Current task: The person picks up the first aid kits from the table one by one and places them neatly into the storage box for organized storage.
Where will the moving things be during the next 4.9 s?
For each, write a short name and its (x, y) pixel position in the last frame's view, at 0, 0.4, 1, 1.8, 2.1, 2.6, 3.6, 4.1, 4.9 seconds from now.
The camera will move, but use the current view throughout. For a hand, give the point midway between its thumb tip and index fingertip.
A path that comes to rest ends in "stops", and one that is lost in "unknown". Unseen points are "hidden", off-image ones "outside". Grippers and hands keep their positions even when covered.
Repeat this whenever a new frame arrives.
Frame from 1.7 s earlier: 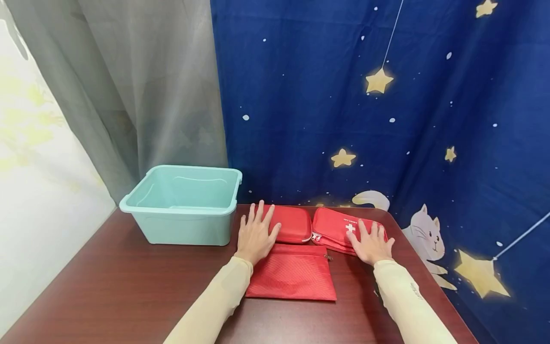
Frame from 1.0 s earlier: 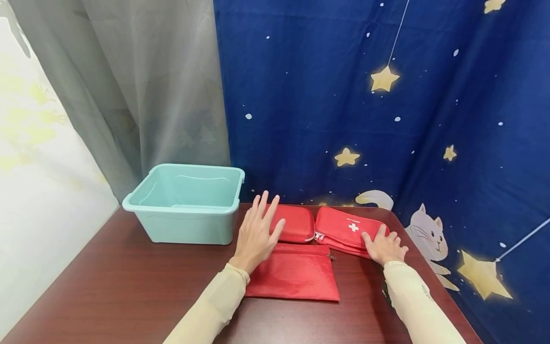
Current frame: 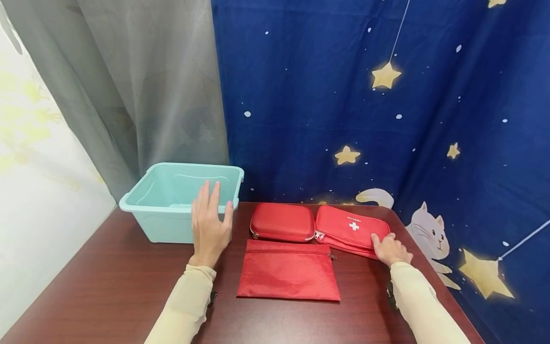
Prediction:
red soft first aid pouch with white cross: (352, 230) (352, 230) (353, 230) (355, 231) (356, 231) (356, 231) (356, 222) (355, 215) (327, 190)
left hand: (219, 193) (204, 195) (186, 197) (162, 203) (154, 205) (153, 204) (159, 205) (162, 206) (164, 205)
right hand: (380, 238) (379, 239) (379, 240) (387, 237) (390, 237) (390, 237) (393, 229) (393, 220) (364, 196)

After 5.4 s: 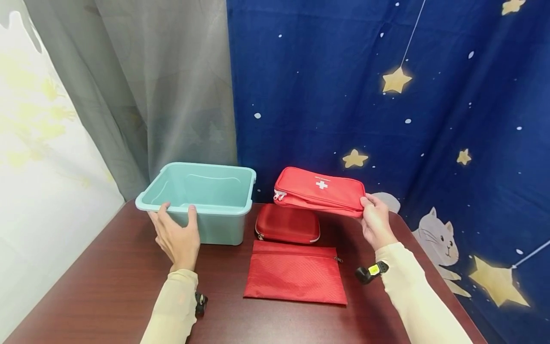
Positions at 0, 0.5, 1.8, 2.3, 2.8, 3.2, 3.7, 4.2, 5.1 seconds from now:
red soft first aid pouch with white cross: (320, 190) (305, 187) (263, 185) (254, 184) (249, 186) (244, 187) (239, 187) stops
right hand: (359, 195) (345, 190) (301, 181) (293, 179) (284, 181) (278, 180) (269, 179) (265, 181) (302, 196)

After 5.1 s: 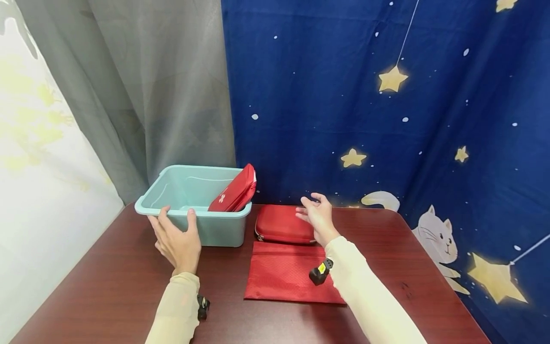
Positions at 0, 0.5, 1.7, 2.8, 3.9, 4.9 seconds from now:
red hard-shell zip case: (287, 224) (287, 224) (287, 224) (289, 222) (290, 222) (296, 204)
right hand: (301, 197) (310, 208) (313, 220) (304, 226) (310, 221) (319, 214)

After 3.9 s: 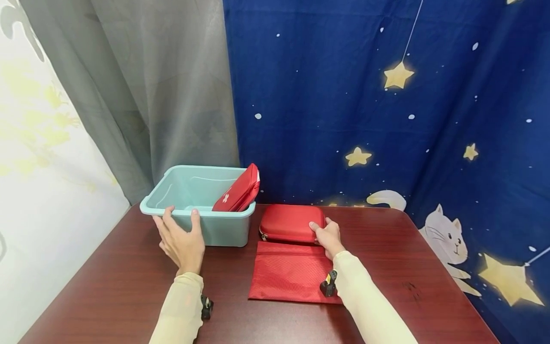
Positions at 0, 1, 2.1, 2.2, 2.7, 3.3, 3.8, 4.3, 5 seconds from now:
red hard-shell zip case: (292, 223) (301, 211) (301, 176) (299, 173) (290, 169) (273, 169) (264, 172) (257, 172) (248, 174)
right hand: (315, 221) (324, 214) (327, 180) (327, 178) (318, 172) (301, 168) (292, 167) (285, 165) (275, 166)

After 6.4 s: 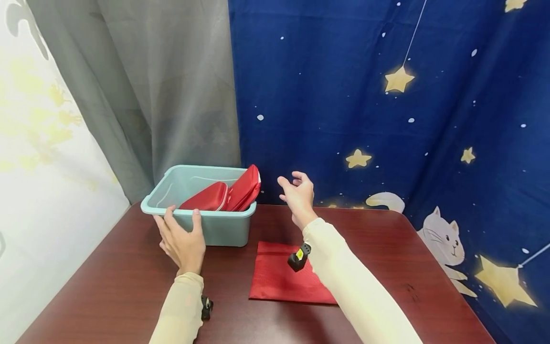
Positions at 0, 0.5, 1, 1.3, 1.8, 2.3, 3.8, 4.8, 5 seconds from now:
right hand: (280, 175) (296, 183) (306, 192) (311, 196) (318, 202) (321, 209) (331, 233) (328, 242) (326, 245)

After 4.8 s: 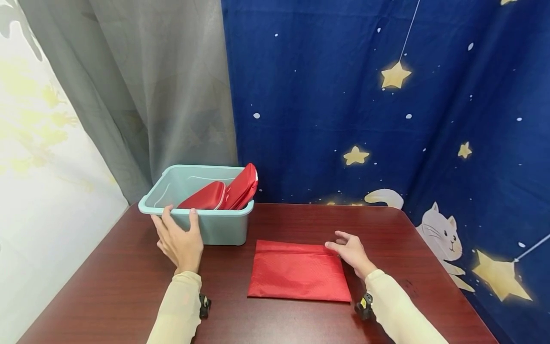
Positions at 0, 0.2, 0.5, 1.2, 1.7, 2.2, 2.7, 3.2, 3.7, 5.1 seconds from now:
flat red zipper bag: (298, 270) (298, 270) (298, 271) (298, 271) (298, 272) (299, 270) (304, 253) (309, 235) (309, 220) (277, 195)
right hand: (326, 239) (324, 243) (322, 249) (318, 254) (318, 257) (320, 252) (327, 238) (334, 222) (335, 209) (307, 183)

